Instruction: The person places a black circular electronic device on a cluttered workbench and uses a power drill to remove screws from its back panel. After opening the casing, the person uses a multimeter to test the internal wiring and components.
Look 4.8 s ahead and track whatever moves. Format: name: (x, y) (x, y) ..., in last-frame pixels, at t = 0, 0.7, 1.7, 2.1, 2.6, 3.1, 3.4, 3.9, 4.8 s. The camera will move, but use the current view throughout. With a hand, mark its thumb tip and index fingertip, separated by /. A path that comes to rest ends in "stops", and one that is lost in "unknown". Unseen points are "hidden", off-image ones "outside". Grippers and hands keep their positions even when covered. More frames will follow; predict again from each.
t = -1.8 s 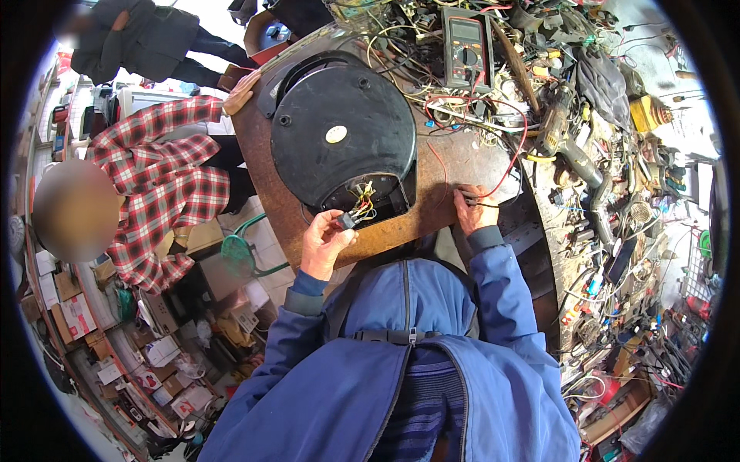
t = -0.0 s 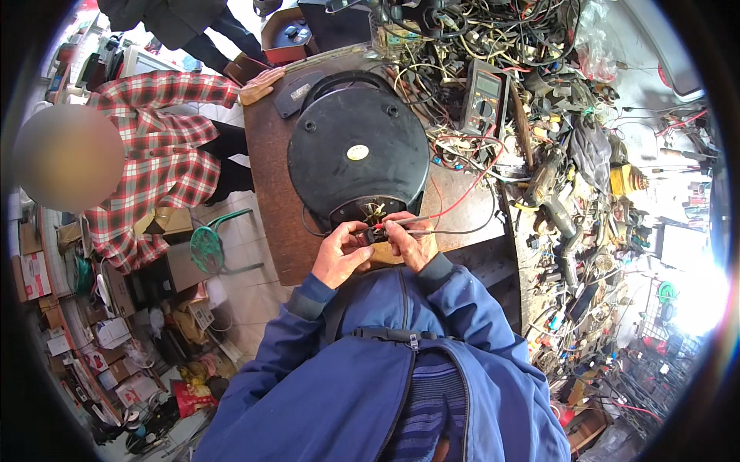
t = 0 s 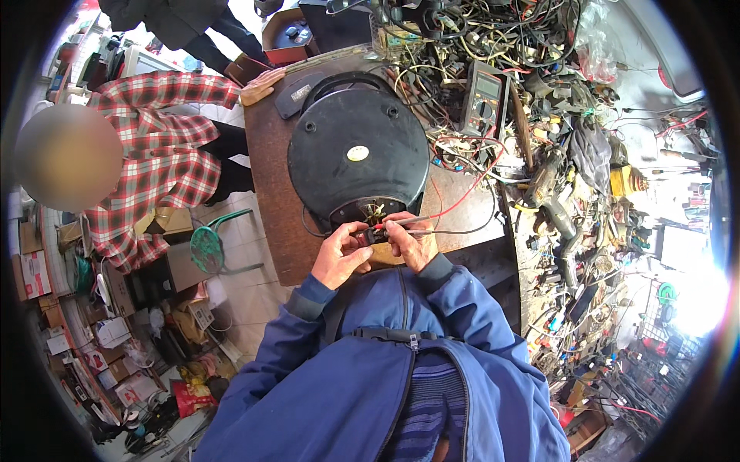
small black wired rocker switch: (372, 234) (363, 239) (361, 244) (363, 249) (368, 247) (367, 250) (368, 249) (368, 244) (364, 240)
red and black multimeter test probes: (404, 226) (401, 225) (493, 132) (479, 111) (483, 111) (479, 108) (478, 109) (489, 186) (466, 227)
left hand: (370, 248)/(366, 228) (353, 240)/(363, 227) (352, 245)/(360, 235) (354, 248)/(360, 236) (359, 247)/(363, 237) (357, 252)/(361, 241) (359, 253)/(363, 240) (358, 246)/(366, 235) (353, 240)/(363, 229)
right hand: (390, 223)/(384, 225) (387, 224)/(382, 224) (487, 136)/(493, 134) (477, 119)/(486, 109) (483, 119)/(486, 110) (489, 114)/(482, 108) (488, 115)/(480, 107) (495, 169)/(483, 177) (451, 219)/(453, 212)

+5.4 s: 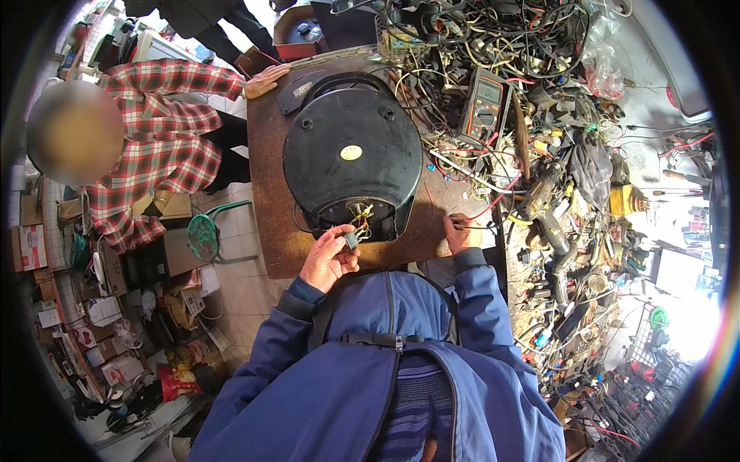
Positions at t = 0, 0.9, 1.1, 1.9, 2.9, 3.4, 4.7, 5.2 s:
red and black multimeter test probes: (459, 223) (388, 232) stops
right hand: (443, 219)/(447, 220) (370, 230)/(367, 227) stops

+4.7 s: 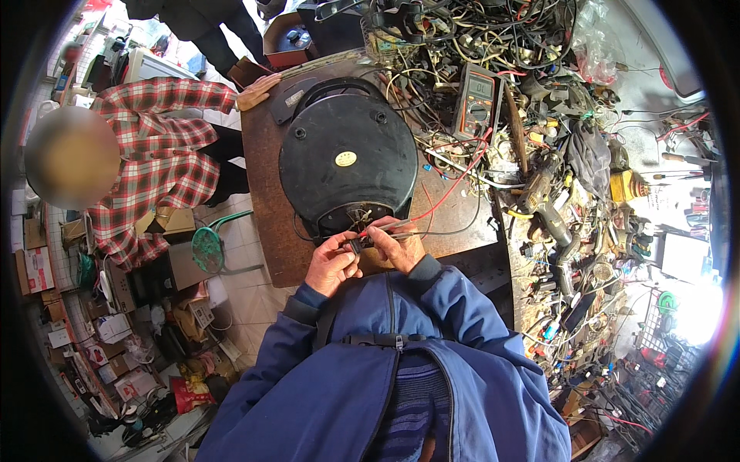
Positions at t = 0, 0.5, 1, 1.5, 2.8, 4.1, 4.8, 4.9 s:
red and black multimeter test probes: (386, 230) (386, 230) (387, 228) (387, 228) (386, 229) (367, 236) stops
right hand: (372, 229)/(369, 233) (372, 229)/(368, 232) (372, 229)/(370, 234) (372, 228)/(370, 233) (374, 228)/(371, 232) (361, 237)/(359, 236) stops

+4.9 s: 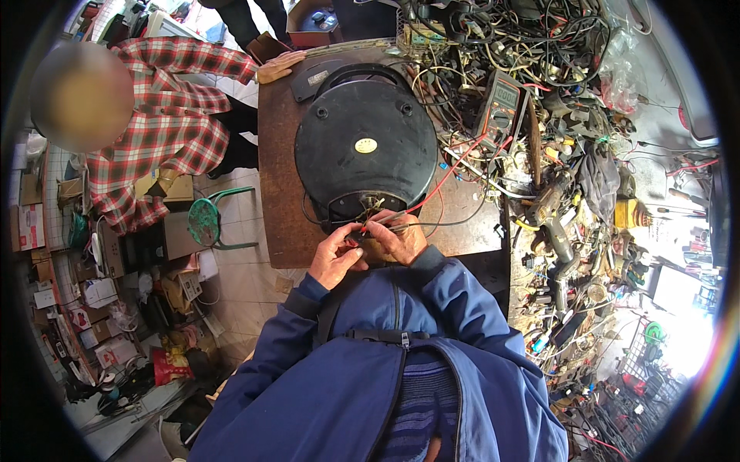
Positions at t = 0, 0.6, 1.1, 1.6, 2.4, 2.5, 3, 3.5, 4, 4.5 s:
small black wired rocker switch: (354, 239) (355, 239) (355, 238) (355, 237) (362, 243) (374, 244) stops
red and black multimeter test probes: (385, 222) (385, 223) (384, 223) (385, 223) (547, 199) (557, 190) stops
left hand: (359, 252)/(360, 227) (355, 250)/(359, 228) (350, 243)/(358, 227) (349, 245)/(358, 227) (352, 252)/(350, 235) (349, 254)/(347, 245) outside outside (179, 393)/(196, 386) (283, 181)/(282, 188)
right hand: (371, 225)/(369, 226) (371, 226)/(369, 230) (371, 226)/(369, 231) (371, 226)/(369, 230) (538, 197)/(541, 199) (551, 200)/(563, 199) (456, 235)/(464, 222) (446, 248)/(450, 238) (418, 251)/(422, 243) (409, 254)/(412, 250)

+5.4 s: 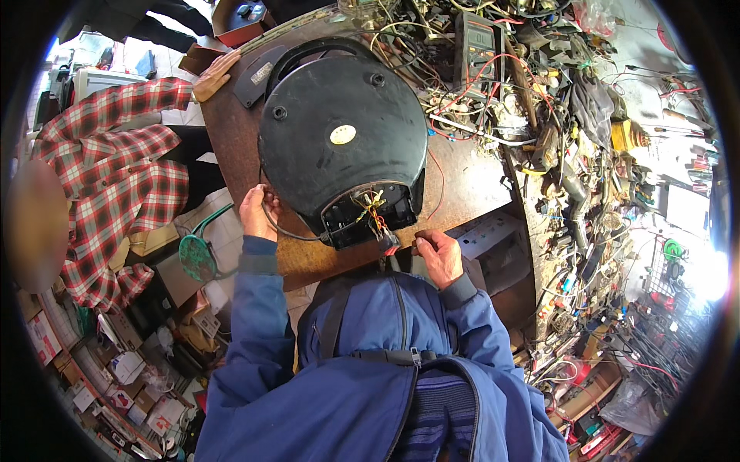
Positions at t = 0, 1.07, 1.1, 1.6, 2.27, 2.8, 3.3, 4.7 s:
red and black multimeter test probes: (563, 135) (563, 135) (563, 135) (559, 122) (475, 197) (466, 196) (477, 197) (475, 201)
left hand: (260, 186)/(265, 188) (343, 261)/(344, 259) (346, 261)/(347, 257) (392, 245)/(396, 241) (387, 249)/(386, 243) (388, 248)/(385, 243) stops
right hand: (420, 241)/(416, 237) (549, 125)/(566, 124) (548, 127)/(563, 127) (555, 128)/(560, 132) (486, 164)/(489, 171) (471, 185)/(473, 178) stops

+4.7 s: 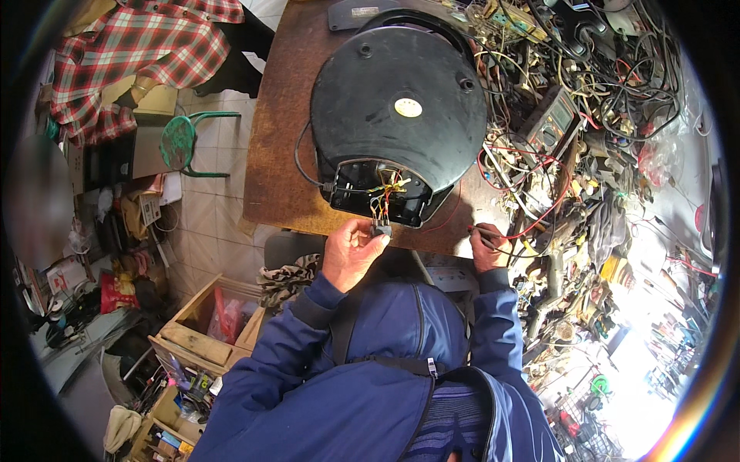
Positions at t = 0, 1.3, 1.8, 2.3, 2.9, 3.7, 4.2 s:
left hand: (383, 238)/(379, 228) (361, 227)/(384, 230) stops

